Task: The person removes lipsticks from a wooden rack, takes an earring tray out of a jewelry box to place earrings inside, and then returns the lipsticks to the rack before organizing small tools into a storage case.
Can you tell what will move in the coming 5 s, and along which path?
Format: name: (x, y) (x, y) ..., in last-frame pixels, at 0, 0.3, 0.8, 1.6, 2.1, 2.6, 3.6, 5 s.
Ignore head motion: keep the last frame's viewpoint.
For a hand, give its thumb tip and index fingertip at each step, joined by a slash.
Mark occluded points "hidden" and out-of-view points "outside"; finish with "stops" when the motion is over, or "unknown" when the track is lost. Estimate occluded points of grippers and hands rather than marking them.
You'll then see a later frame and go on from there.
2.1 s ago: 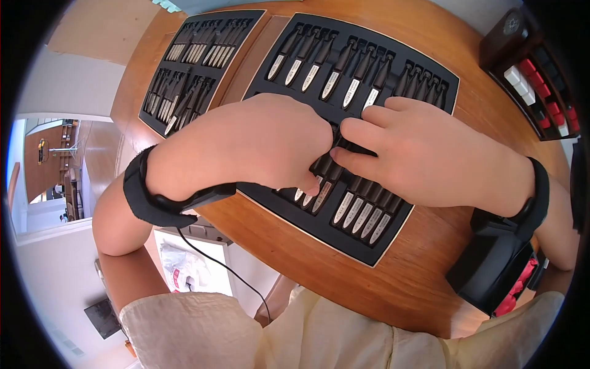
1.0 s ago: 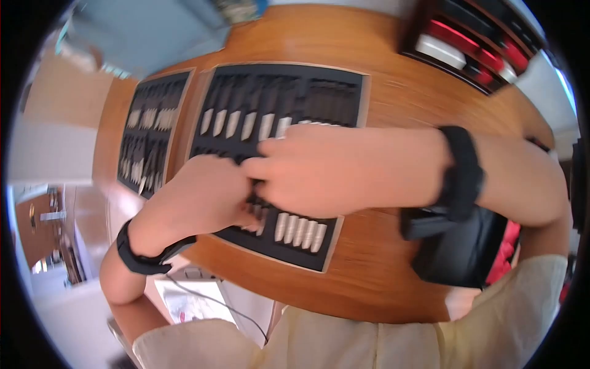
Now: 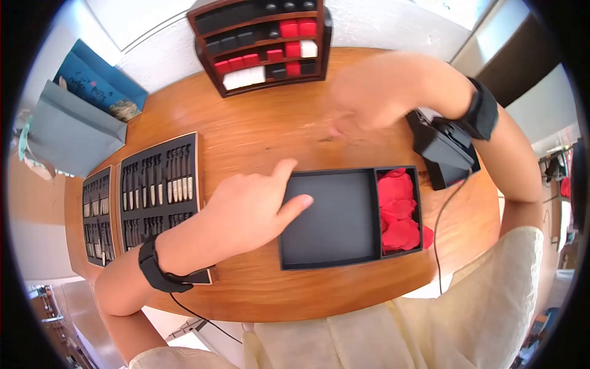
red fabric petal: (428, 237) (428, 237) (428, 237) (410, 198) (380, 181) hidden hidden hidden
grey earring insert pad: hidden (453, 122) (453, 122) (453, 122) (453, 122) (453, 122) (447, 119) (269, 231)
black jewelry box with red petals: (350, 217) (341, 220) (359, 247) stops
left hand: (299, 199)/(287, 170) (266, 198)/(265, 183) (397, 230)/(399, 218) (393, 200)/(392, 193) (358, 209)/(355, 206) (355, 230)/(341, 227) (360, 259)/(338, 255) (247, 209)/(250, 194)
right hand: (340, 130)/(338, 118) (315, 95)/(308, 84) (347, 85)/(343, 72) (393, 94)/(396, 90) (405, 84)/(399, 76) (416, 73)/(421, 70) (443, 90)/(432, 77) (320, 193)/(314, 176)

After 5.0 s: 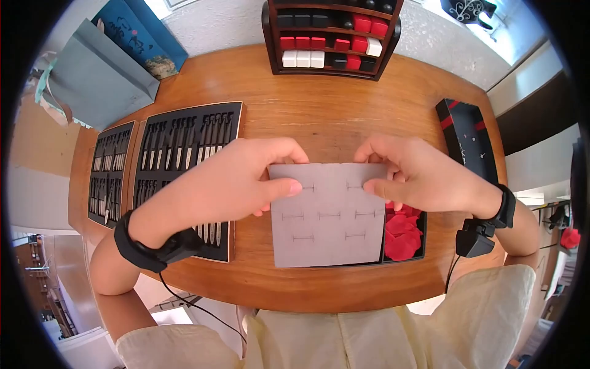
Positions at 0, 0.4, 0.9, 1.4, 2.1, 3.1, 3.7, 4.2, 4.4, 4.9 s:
grey earring insert pad: (328, 214) (333, 213) (333, 213) (332, 216) (323, 237) stops
black box lid with red ribbon: (468, 143) (468, 143) (468, 143) (468, 143) (468, 156) (386, 151) (350, 152) stops
clover stud earring: hidden hidden hidden hidden hidden (380, 162) (380, 162) (370, 171) (365, 176) (349, 189)
left hand: (296, 189)/(299, 174) (304, 186)/(308, 166) (292, 250)/(305, 187) (294, 246)/(307, 200) (285, 172)/(295, 165) (278, 194)/(287, 187) (285, 197)/(278, 187) (329, 164)/(340, 157) (334, 168)/(348, 160) (337, 185)/(342, 179)
right hand: (372, 187)/(366, 169) (380, 191)/(376, 170) (379, 210)/(374, 193) (376, 221)/(369, 206) (475, 112)/(470, 92) (346, 98)/(362, 99) (320, 102)/(329, 92) (383, 151)/(383, 147) (384, 145)/(383, 142) (382, 146)/(384, 143)

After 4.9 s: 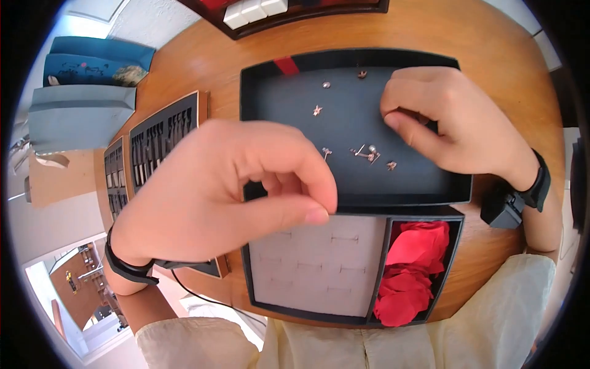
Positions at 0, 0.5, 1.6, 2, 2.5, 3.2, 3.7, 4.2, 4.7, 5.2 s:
clover stud earring: (330, 216) (359, 257) (356, 236) stops
small crystal stud earring: (326, 152) (326, 152) (326, 152) (326, 145) (328, 184) (330, 241) stops
whale-tail stud earring: (320, 170) (320, 170) (320, 170) (320, 170) (320, 170) (320, 170) (321, 165) (289, 236) (292, 229) (292, 226)
left hand: (305, 215)/(311, 207) (336, 257)/(349, 253) (299, 155)/(311, 139) (304, 150)/(315, 142) (308, 247)/(326, 252) (281, 180)/(305, 168) (305, 168)/(311, 162) (278, 237)/(281, 247) (283, 236)/(286, 236) (266, 245)/(284, 229)

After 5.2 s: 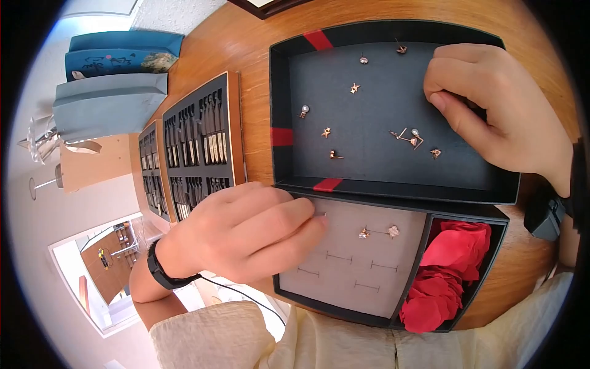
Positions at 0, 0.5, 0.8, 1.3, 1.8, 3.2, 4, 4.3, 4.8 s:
whale-tail stud earring: (324, 215) (326, 218) (325, 233) (323, 232) (320, 226) stops
left hand: (296, 234)/(315, 218) (300, 232)/(315, 219) (303, 239)/(311, 226) (302, 236)/(314, 224) (290, 236)/(314, 228) (346, 267)/(360, 260) (372, 131)/(383, 105) (390, 144)/(388, 119) (391, 168)/(385, 142)
right hand: (444, 101)/(445, 100) (444, 101)/(446, 99) (453, 101)/(455, 99) (452, 100)/(452, 98) (447, 102)/(449, 101) (453, 102)/(454, 97) (449, 113)/(448, 104) (436, 158)/(428, 146) (441, 154)/(437, 142)

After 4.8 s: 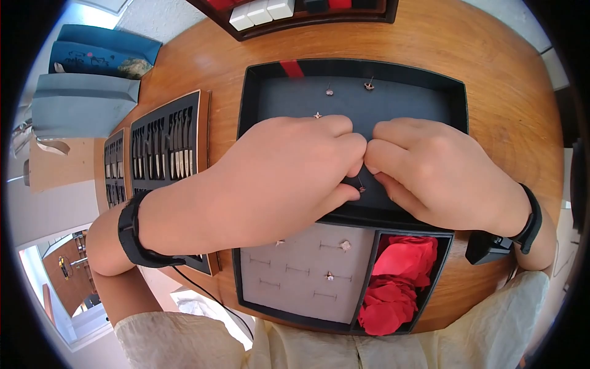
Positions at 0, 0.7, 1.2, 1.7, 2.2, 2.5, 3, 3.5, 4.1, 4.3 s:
pearl stud earring: (362, 165) (359, 163) (336, 297) (344, 295) (338, 295) (335, 296) (329, 296) stops
whale-tail stud earring: (337, 163) (337, 163) (337, 163) (337, 163) (337, 163) (337, 163) (334, 161) (340, 157) (371, 167) (371, 166)
left hand: (342, 190)/(337, 168) (341, 172)/(338, 159) (305, 307)/(321, 300) (303, 304)/(330, 294) (305, 307)/(324, 298) (305, 305)/(320, 299) (314, 165)/(322, 150) (327, 163)/(331, 148) (375, 154)/(363, 166) (376, 153)/(364, 163)
right hand: (389, 178)/(384, 168) (393, 180)/(385, 171) (390, 175)/(388, 171) (388, 174)/(390, 170) (393, 169)/(387, 166) (424, 170)/(388, 152) (417, 168)/(396, 156) (407, 166)/(393, 158) (379, 182)/(383, 174) (382, 183)/(386, 177)

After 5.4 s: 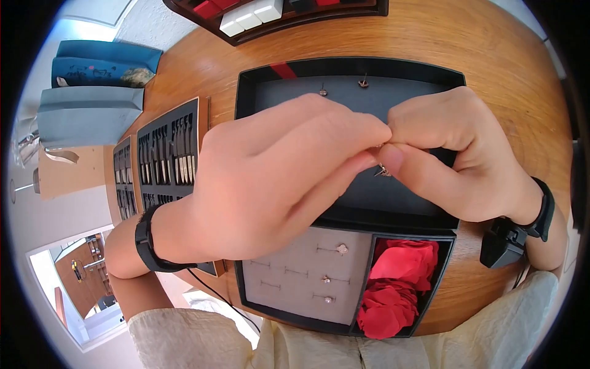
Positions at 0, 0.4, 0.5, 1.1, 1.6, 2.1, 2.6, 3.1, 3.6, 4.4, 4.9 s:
whale-tail stud earring: (384, 144) hidden hidden hidden hidden (260, 235) (259, 236) (257, 237) (255, 238) (255, 238) hidden
rose-gold cube stud earring: (283, 176) (283, 176) (283, 176) (283, 176) (283, 176) (283, 176) (283, 176) (283, 176) (283, 176) (299, 194) (363, 188)
left hand: (340, 157)/(370, 130) (332, 163)/(343, 148) (313, 166)/(324, 153) (250, 247)/(244, 238) (253, 247)/(244, 235) (253, 241)/(244, 237) (272, 254)/(263, 240) (261, 252)/(262, 240) (253, 196)/(258, 181) (282, 204)/(281, 190) (355, 183)/(350, 177)
right hand: (393, 160)/(395, 173) (420, 182)/(386, 169) (417, 184)/(379, 171) (409, 180)/(381, 174) (406, 182)/(379, 175) (406, 182)/(380, 173) (405, 185)/(375, 174) (403, 184)/(373, 174) (400, 183)/(373, 175) (395, 179)/(373, 171) (381, 182)/(378, 181)

